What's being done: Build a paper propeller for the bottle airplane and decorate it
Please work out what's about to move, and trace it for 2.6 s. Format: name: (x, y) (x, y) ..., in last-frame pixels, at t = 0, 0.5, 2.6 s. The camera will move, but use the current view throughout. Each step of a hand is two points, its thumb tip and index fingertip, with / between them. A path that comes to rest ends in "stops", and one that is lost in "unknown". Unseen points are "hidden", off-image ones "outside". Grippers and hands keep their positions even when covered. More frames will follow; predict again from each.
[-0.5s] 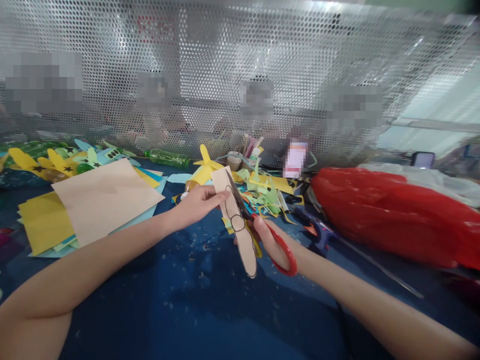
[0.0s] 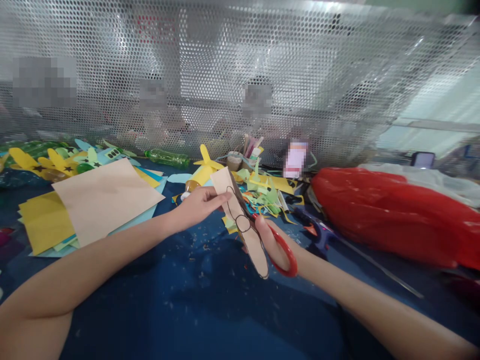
beige paper propeller: (242, 223) (240, 223) (201, 206)
left hand: (232, 194)/(233, 209) (231, 194)/(236, 205) (225, 185)/(222, 195)

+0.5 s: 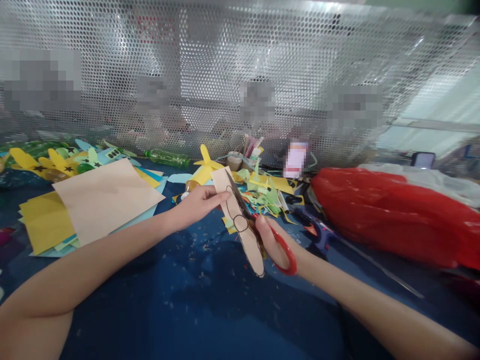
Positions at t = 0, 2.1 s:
beige paper propeller: (240, 223) (201, 206)
left hand: (232, 194)/(236, 205) (225, 185)/(222, 195)

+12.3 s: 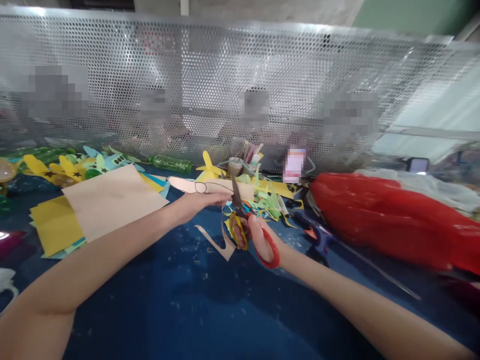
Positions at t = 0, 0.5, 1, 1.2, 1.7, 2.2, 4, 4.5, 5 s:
left hand: (231, 196)/(231, 197) (224, 201)/(218, 207) (222, 195)/(221, 200) (224, 195)/(221, 201) (224, 199)/(220, 204) stops

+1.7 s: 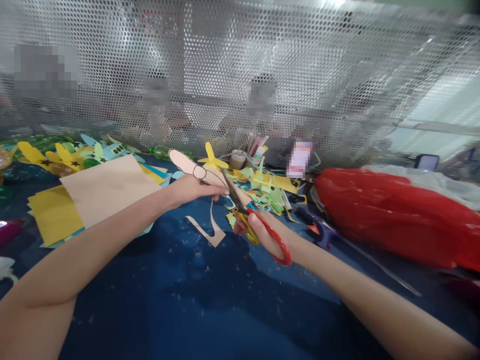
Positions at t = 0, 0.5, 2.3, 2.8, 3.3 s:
right hand: (247, 213)/(244, 234) (247, 212)/(242, 232) (245, 209)/(251, 235) (244, 208)/(254, 232) unknown

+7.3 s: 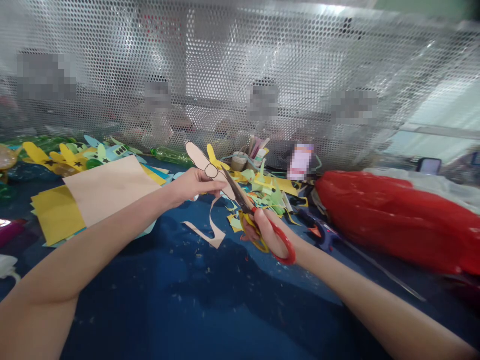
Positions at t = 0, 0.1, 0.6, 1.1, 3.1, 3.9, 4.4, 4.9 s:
red and yellow scissors: (253, 213) (253, 213) (253, 212) (252, 212) (253, 213) (250, 212) (256, 206) (248, 205)
beige paper propeller: (211, 171) (212, 170) (214, 167) (214, 167) (222, 177) (223, 184) (224, 200) (231, 215)
left hand: (227, 186)/(221, 194) (226, 184)/(221, 193) (223, 179)/(221, 190) (222, 179)/(223, 187) (228, 183)/(224, 194) (229, 187)/(223, 200) (223, 199)/(223, 214) (231, 214)/(218, 227)
right hand: (251, 208)/(256, 234) (252, 206)/(256, 233) (254, 205)/(256, 232) (248, 206)/(257, 231) (254, 208)/(255, 232) (248, 203)/(252, 230) (254, 204)/(266, 208) (230, 218)/(230, 215)

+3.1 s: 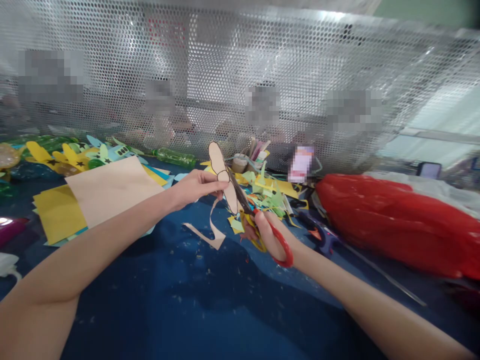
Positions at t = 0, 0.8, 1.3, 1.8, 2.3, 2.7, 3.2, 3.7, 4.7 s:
beige paper propeller: (223, 178) (224, 185) (224, 201) (231, 216) (245, 204) (262, 197) (263, 198) (259, 198) (254, 203)
V-shaped beige paper offcut: (217, 242) (217, 242) (217, 242) (217, 242) (201, 225) (191, 215) (209, 232) (180, 260) (252, 165)
small light green paper scrap: (236, 226) (236, 226) (236, 226) (236, 226) (236, 226) (234, 227) (215, 202) (207, 227) hidden
left hand: (229, 185)/(224, 196) (229, 189)/(223, 202) (223, 200)/(224, 215) (232, 215)/(219, 229) (232, 220)/(233, 210) (237, 243)/(227, 223) (220, 211)/(218, 225) (200, 254)/(220, 224) (250, 175)/(249, 172)
right hand: (255, 209)/(256, 233) (249, 205)/(252, 232) (254, 206)/(266, 209) (230, 219)/(230, 216) (241, 206)/(242, 209) (255, 198)/(256, 201) (256, 199)/(254, 199) (252, 200)/(249, 200) (251, 203)/(252, 206)

